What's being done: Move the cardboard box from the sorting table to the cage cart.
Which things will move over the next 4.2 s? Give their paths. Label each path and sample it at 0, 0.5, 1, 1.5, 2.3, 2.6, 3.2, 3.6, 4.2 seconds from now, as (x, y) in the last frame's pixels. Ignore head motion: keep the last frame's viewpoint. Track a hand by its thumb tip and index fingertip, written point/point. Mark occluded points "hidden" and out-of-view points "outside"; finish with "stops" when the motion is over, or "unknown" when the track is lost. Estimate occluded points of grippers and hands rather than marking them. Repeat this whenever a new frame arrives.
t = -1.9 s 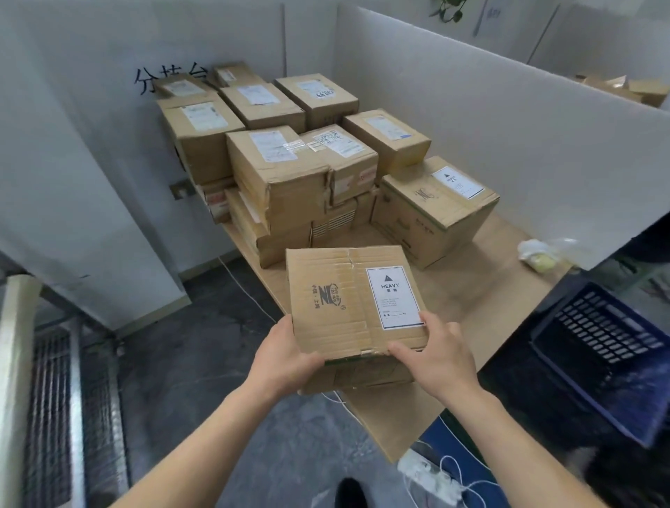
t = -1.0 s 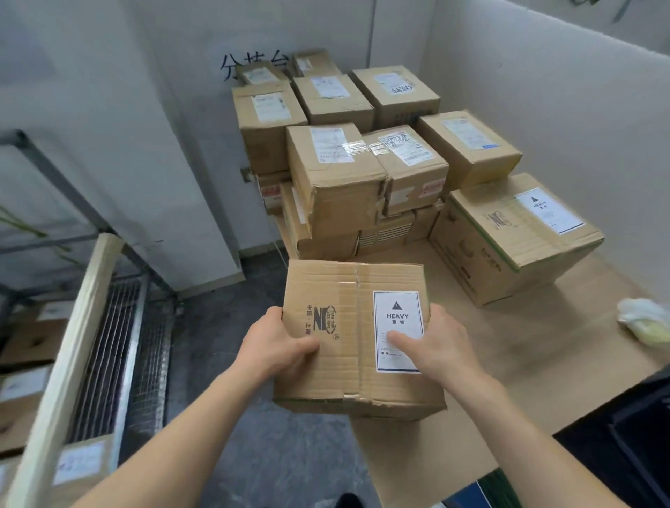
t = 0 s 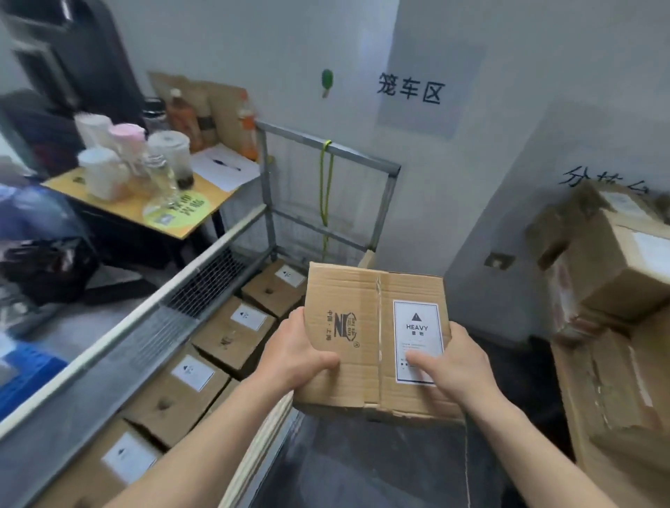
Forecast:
cardboard box with HEAVY label: (377, 341) (277, 277) (248, 262) (256, 299) (273, 338) (275, 341) (280, 357) (277, 361) (285, 343)
left hand: (341, 358)/(321, 316) (255, 307)/(223, 283) (242, 296)/(207, 286) (253, 331)/(224, 327) (274, 365)/(252, 364) (272, 369)/(254, 366) (269, 390)/(259, 388) (273, 380)/(254, 385) (248, 299)/(225, 299)
right hand: (408, 355)/(429, 335) (302, 278)/(312, 257) (271, 258)/(275, 240) (272, 291)/(276, 274) (280, 324)/(282, 310) (284, 325)/(285, 314) (294, 341)/(292, 331) (291, 344)/(285, 337) (261, 290)/(262, 277)

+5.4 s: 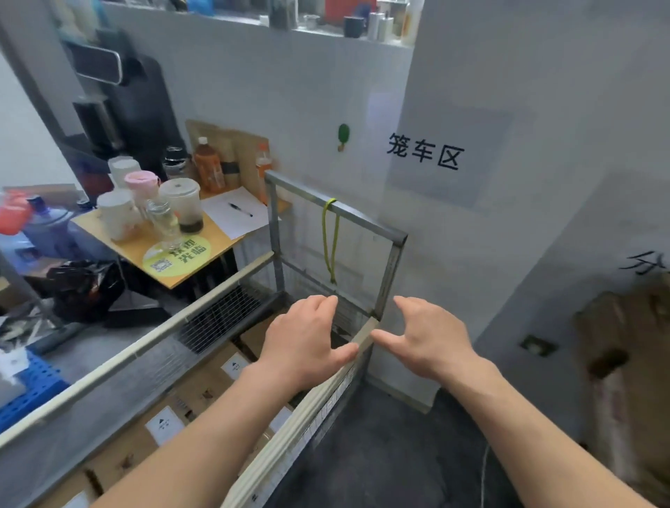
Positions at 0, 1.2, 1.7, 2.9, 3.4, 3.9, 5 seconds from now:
left hand: (360, 336)/(337, 285) outside unknown
right hand: (371, 328)/(395, 309) outside unknown

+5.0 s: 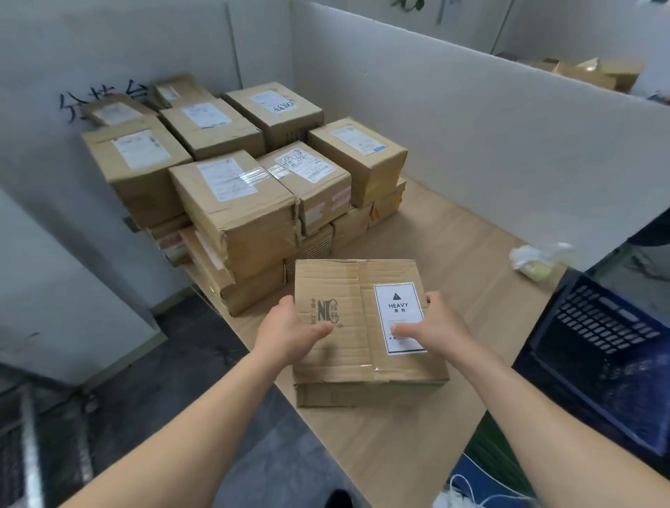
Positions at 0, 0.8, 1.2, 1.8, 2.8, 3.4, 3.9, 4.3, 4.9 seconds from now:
cardboard box with HEAVY label: (366, 327) (124, 414) outside outside outside outside outside outside outside
left hand: (331, 323)/(304, 308) (56, 443)/(26, 418) outside outside outside outside outside outside outside
right hand: (392, 331)/(421, 303) (163, 410)/(190, 365) (0, 430)/(19, 377) outside outside outside outside outside outside

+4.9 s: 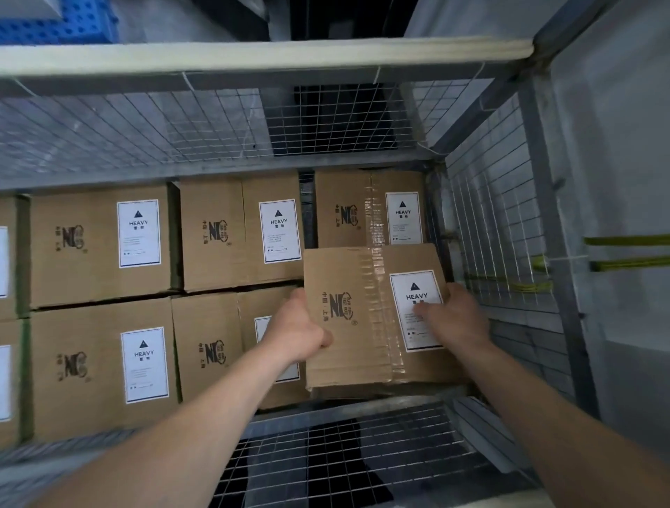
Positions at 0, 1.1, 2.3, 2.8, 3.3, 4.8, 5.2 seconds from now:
left hand: (330, 343)/(318, 304) (336, 359)/(314, 316) unknown
right hand: (416, 304)/(427, 295) (382, 331)/(393, 318) unknown

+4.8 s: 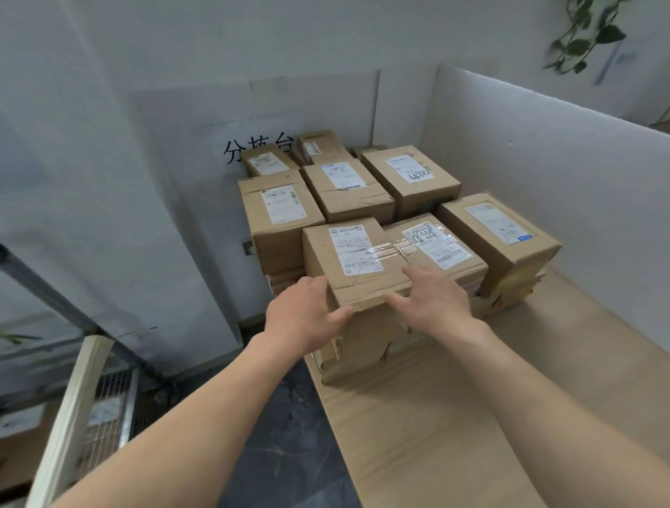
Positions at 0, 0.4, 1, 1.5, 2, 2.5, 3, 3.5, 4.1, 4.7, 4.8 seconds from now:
worn cardboard box with shipping label: (354, 272) (356, 276) (350, 292) (347, 296) (300, 303) (158, 339) outside outside outside hidden outside
left hand: (355, 303)/(331, 276) (355, 297)/(339, 280) (332, 307)/(312, 290) (323, 320)/(299, 293) (260, 339)/(239, 315) outside/(2, 399) outside outside unknown
right hand: (386, 288)/(403, 268) (384, 283)/(401, 267) (383, 298)/(384, 296) (389, 305)/(373, 317) (338, 333)/(339, 316) (165, 384)/(187, 354) outside outside outside unknown

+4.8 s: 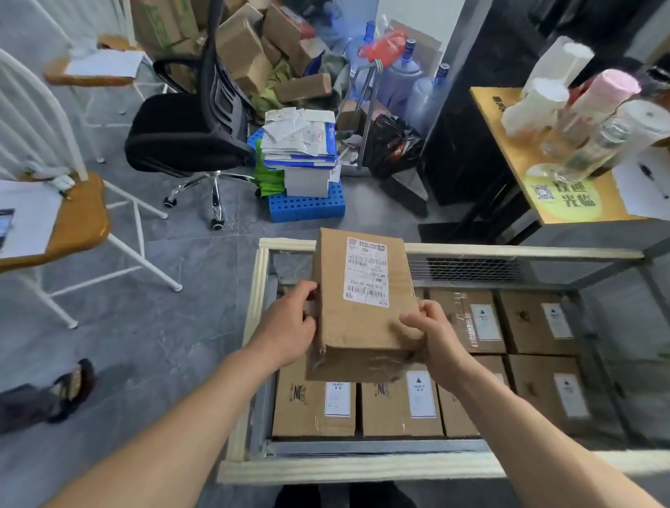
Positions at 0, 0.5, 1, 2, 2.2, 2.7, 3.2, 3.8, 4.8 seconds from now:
worn cardboard box with shipping label: (363, 304) (343, 310) (319, 306) (310, 298) (310, 298) (310, 298) (310, 298) hidden hidden
left hand: (308, 316)/(319, 285) (305, 333)/(306, 300) (292, 324)/(297, 310) (335, 309)/(321, 283) (381, 301)/(367, 268) (653, 398)/(629, 322) outside unknown
right hand: (401, 323)/(405, 316) (362, 332)/(363, 309) (333, 331)/(334, 309) (364, 310)/(381, 293) (407, 304)/(432, 284) outside outside unknown

